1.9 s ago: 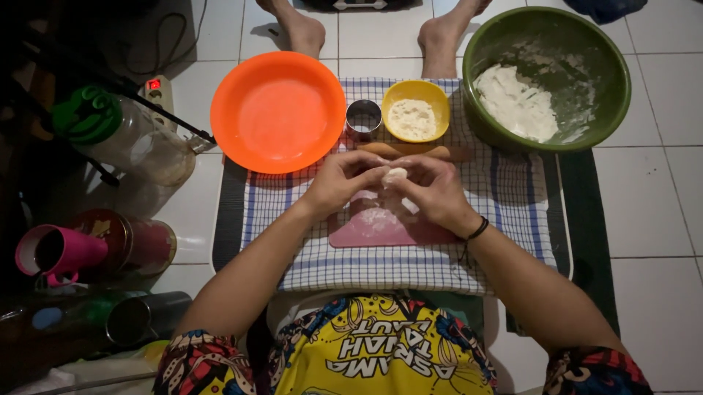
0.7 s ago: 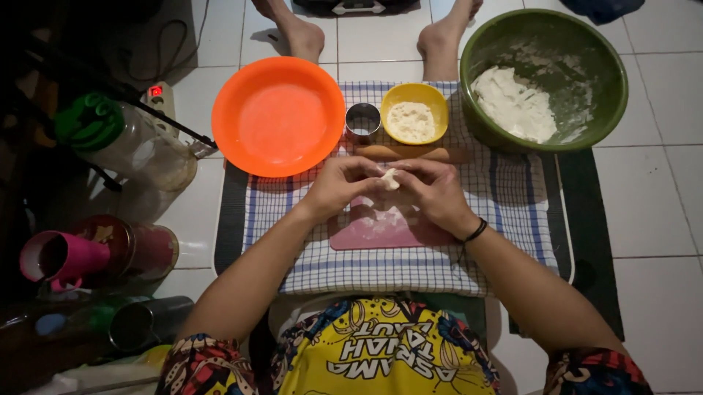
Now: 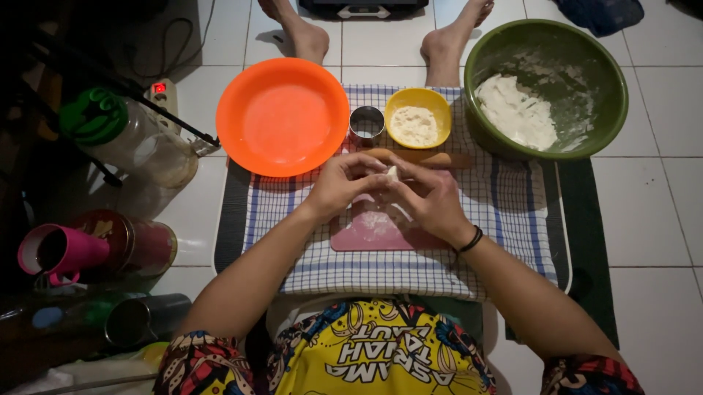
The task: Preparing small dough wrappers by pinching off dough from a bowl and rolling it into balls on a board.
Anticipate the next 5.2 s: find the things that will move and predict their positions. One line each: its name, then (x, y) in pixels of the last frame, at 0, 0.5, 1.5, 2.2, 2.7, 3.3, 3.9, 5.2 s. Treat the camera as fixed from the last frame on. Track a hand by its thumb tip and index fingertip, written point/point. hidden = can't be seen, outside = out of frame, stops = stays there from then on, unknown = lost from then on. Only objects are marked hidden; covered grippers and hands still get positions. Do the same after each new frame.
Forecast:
left hand: (384, 179)/(383, 164) (389, 168)/(389, 159) (397, 185)/(392, 157) (393, 179)/(388, 172) (390, 180)/(389, 170) (399, 182)/(397, 156) (387, 181)/(384, 176) (391, 182)/(392, 175)
right hand: (387, 185)/(389, 158) (384, 188)/(386, 166) (388, 186)/(386, 171) (389, 190)/(392, 169) (390, 187)/(394, 172) (395, 178)/(395, 165) (391, 185)/(394, 172) (386, 190)/(390, 157)

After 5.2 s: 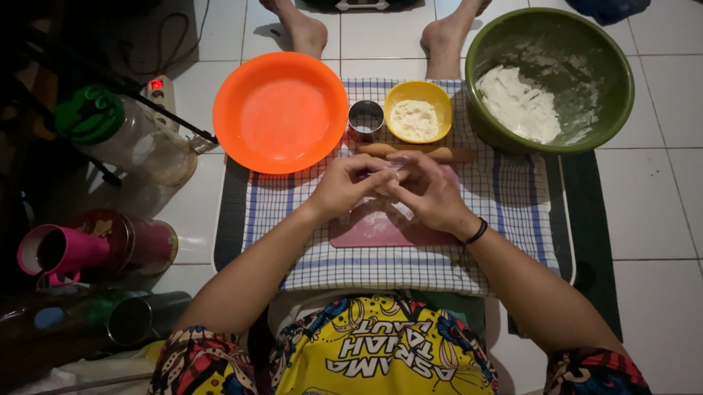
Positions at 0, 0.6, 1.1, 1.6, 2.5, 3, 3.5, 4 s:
right hand: (385, 187)/(389, 154) (385, 187)/(385, 152) (384, 186)/(383, 152) (384, 190)/(383, 157) (375, 195)/(382, 163) (386, 182)/(389, 177) (388, 184)/(391, 180) (388, 187)/(391, 184)

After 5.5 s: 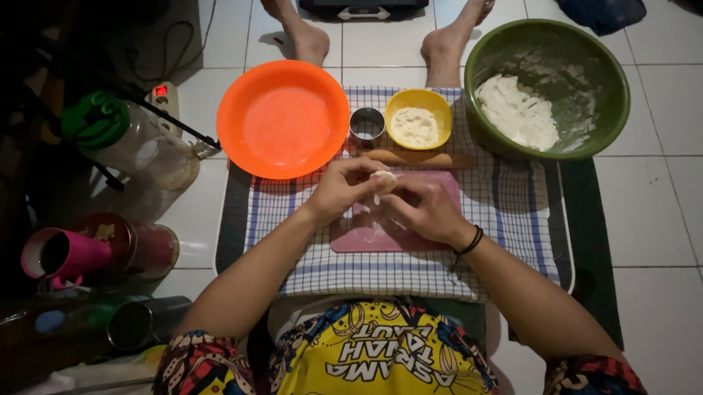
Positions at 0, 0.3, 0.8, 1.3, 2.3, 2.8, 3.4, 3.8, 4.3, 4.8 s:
left hand: (386, 187)/(387, 178) (385, 185)/(386, 180) (382, 181)/(388, 177) (385, 185)/(385, 185) (386, 180)/(384, 179) (383, 179)/(381, 177) (386, 181)/(385, 179) (388, 182)/(389, 176) (380, 175)/(381, 176) (383, 173)/(389, 170)
right hand: (382, 198)/(384, 193) (378, 203)/(383, 199) (382, 203)/(392, 217) (380, 206)/(388, 213) (386, 189)/(394, 201) (390, 190)/(397, 203) (381, 193)/(392, 204) (385, 193)/(395, 207) (383, 190)/(393, 201) (389, 187)/(390, 195)

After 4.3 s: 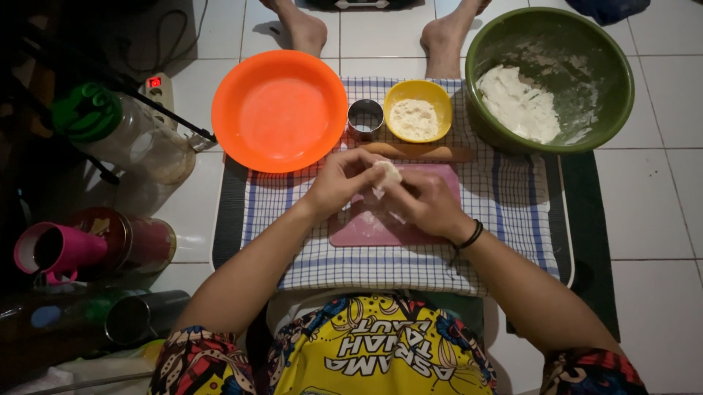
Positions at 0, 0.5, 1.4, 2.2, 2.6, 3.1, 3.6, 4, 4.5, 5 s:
small piece of white dough: (387, 176) (390, 176) (395, 170) (389, 174) (394, 172) (391, 173) (392, 172) (399, 165) (400, 163) (401, 170)
left hand: (381, 170)/(381, 170) (383, 168)/(389, 165) (386, 175)/(385, 170) (389, 172)/(386, 166) (388, 167)/(387, 162) (390, 184)/(388, 163) (386, 172)/(387, 165) (383, 162)/(386, 164) (386, 165)/(386, 152) (381, 159)/(383, 147)
right hand: (383, 185)/(393, 196) (390, 182)/(390, 190) (393, 177)/(394, 167) (380, 186)/(384, 156) (391, 174)/(388, 161) (385, 182)/(389, 162) (387, 179)/(388, 168) (397, 172)/(397, 159) (395, 174)/(398, 153) (392, 177)/(388, 161)

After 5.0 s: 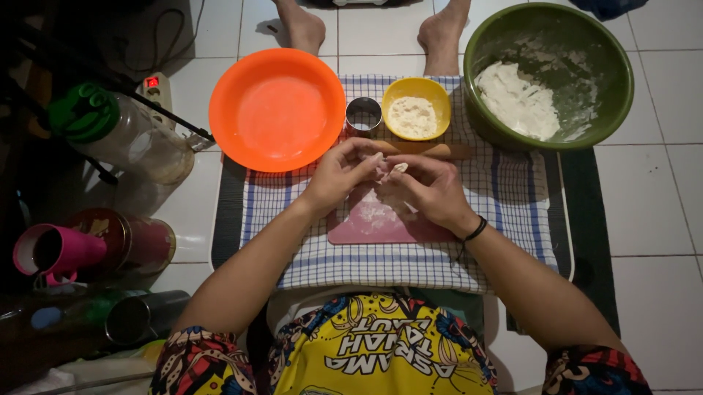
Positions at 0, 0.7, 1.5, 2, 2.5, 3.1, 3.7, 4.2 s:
right hand: (391, 175)/(386, 159) (388, 175)/(381, 162) (384, 183)/(381, 161) (380, 193)/(385, 171) (384, 181)/(374, 166) (374, 198)/(372, 171) (389, 178)/(373, 172) (391, 176)/(378, 158)

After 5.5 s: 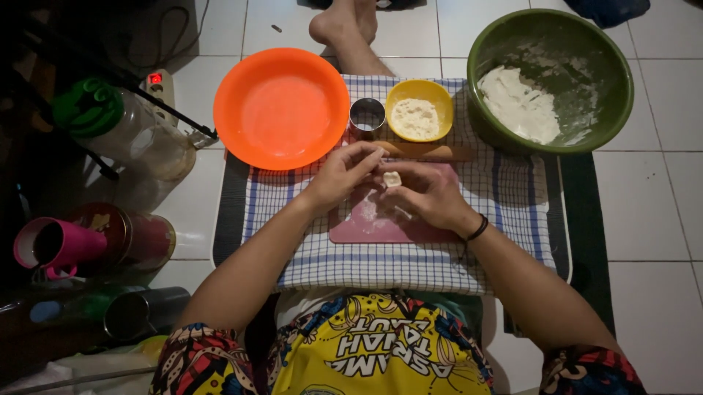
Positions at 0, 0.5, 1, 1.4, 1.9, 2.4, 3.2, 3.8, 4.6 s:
small piece of white dough: (391, 179) (393, 183) (388, 182) (390, 179) (385, 177) (376, 171) (380, 175) (379, 182) (386, 173)
left hand: (377, 152)/(386, 150) (378, 151)/(388, 152) (377, 150)/(387, 149) (385, 156)/(393, 149) (389, 185)/(396, 165) (376, 165)/(386, 167) (384, 176)/(387, 176) (389, 186)/(380, 147) (387, 174)/(383, 133)
right hand: (385, 194)/(380, 168) (388, 186)/(381, 179) (384, 192)/(378, 166) (382, 190)/(387, 152) (378, 191)/(385, 161) (402, 168)/(402, 168) (396, 174)/(390, 169) (384, 195)/(379, 171) (387, 182)/(381, 166)

